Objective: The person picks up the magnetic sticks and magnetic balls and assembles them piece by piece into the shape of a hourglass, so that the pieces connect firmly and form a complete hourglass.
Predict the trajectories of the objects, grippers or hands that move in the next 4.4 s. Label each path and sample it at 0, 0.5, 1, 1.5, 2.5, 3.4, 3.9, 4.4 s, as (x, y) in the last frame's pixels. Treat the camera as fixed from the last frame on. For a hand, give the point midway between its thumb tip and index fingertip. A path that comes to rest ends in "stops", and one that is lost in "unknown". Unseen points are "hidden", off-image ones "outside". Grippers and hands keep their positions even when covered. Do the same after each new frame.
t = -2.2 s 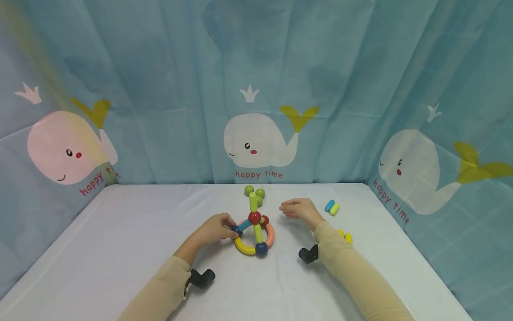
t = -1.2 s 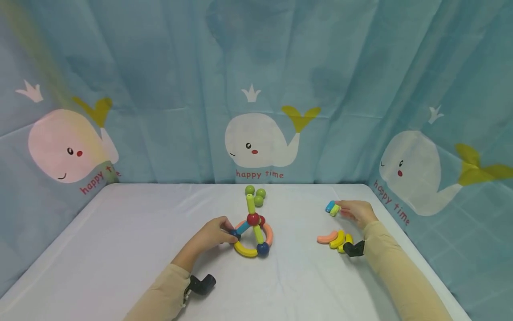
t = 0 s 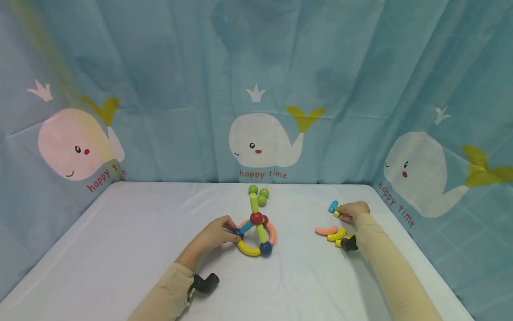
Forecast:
light green straight magnetic stick: (337, 213) (330, 205) (288, 198) (269, 205) (265, 207) (264, 204) (264, 203) (260, 202)
left hand: (232, 238) (232, 238) (232, 238) (232, 238) (233, 243) (235, 241) (243, 221) (243, 222)
right hand: (339, 211) (329, 207) (284, 199) (264, 207) (269, 236) (270, 237) (271, 235) (270, 230)

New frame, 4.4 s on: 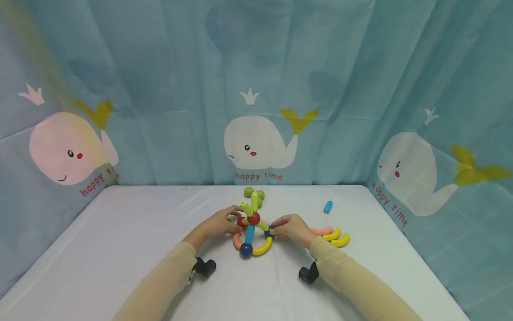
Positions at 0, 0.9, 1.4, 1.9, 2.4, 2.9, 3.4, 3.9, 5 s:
blue straight magnetic stick: (328, 207) (328, 207) (327, 209) (321, 208) (283, 193) (273, 204) (268, 209) stops
left hand: (239, 224) (234, 229) (234, 229) (234, 230) (237, 230) (239, 231) (241, 230) (240, 230) (239, 188)
right hand: (265, 232) (329, 204) (327, 206) (320, 208) (279, 195) (267, 206) (261, 210) (262, 212) (268, 224)

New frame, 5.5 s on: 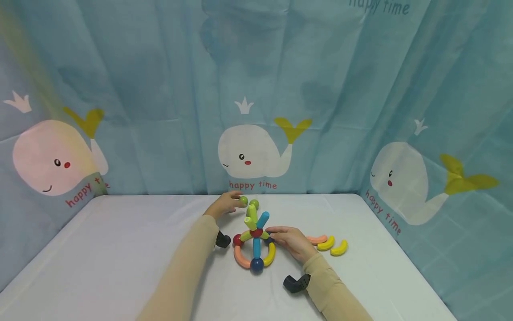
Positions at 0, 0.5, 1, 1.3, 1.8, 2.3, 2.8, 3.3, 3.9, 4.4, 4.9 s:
blue straight magnetic stick: (263, 220) (263, 220) (263, 220) (263, 220) (263, 220) (263, 220) (260, 222) (254, 225) stops
green magnetic ball: (243, 202) (239, 213) (233, 208) (235, 210) (242, 215) (242, 216) (239, 216) (232, 212) stops
left hand: (238, 200) (235, 212) (230, 207) (231, 210) (239, 216) (240, 219) (243, 229) (237, 228) stops
right hand: (264, 234) (264, 235) (264, 234) (264, 234) (264, 234) (264, 234) (263, 238) (264, 226) (251, 208) (247, 209) (247, 215)

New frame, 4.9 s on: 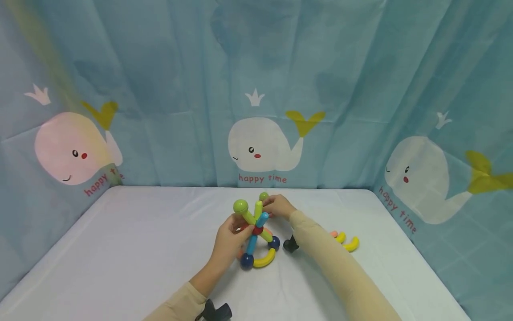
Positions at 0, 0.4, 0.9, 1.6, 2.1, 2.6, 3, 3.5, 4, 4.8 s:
blue straight magnetic stick: (262, 219) (262, 219) (262, 220) (262, 220) (262, 221) (261, 221) (262, 221) (261, 221) (251, 224) (253, 225)
green magnetic ball: hidden (273, 212) (280, 206) (272, 208) (269, 210) (269, 210) (270, 210) (268, 210) (255, 214) (256, 215)
right hand: (256, 209) (266, 211) (274, 206) (266, 210) (263, 212) (266, 210) (274, 224) (271, 242) (269, 249) (265, 191)

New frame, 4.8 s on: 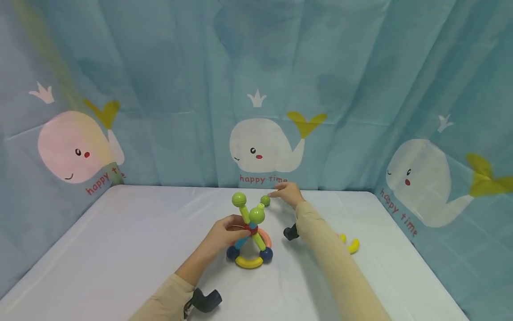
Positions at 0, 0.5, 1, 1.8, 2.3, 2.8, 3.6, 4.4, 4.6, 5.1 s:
green magnetic ball: (239, 200) (239, 200) (239, 200) (249, 196) stops
green magnetic ball: (265, 201) (265, 201) (266, 195) (275, 195) stops
left hand: (245, 229) (244, 229) (245, 229) (252, 226) (252, 225) (255, 220) stops
right hand: (266, 192) (258, 197) (258, 194) (270, 193) (269, 196) (279, 198) (350, 224) (355, 245) (351, 244) (347, 234)

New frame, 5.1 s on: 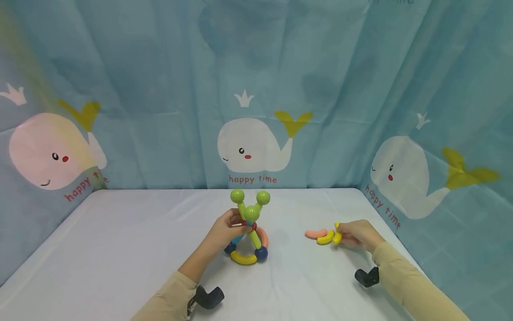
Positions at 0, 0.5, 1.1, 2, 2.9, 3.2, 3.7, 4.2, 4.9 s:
green magnetic ball: (263, 198) (263, 198) (263, 197) (263, 197) (267, 200) (270, 203) stops
yellow curved magnetic stick: (337, 235) (296, 191) (277, 183) (262, 182) (258, 184) (255, 189) stops
left hand: (244, 221) (245, 221) (245, 221) (245, 221) (239, 208) (238, 208) (238, 208) (240, 210) (241, 225)
right hand: (336, 230) (293, 189) (272, 182) (256, 182) (252, 184) (250, 188) (249, 191) (256, 189) (261, 248)

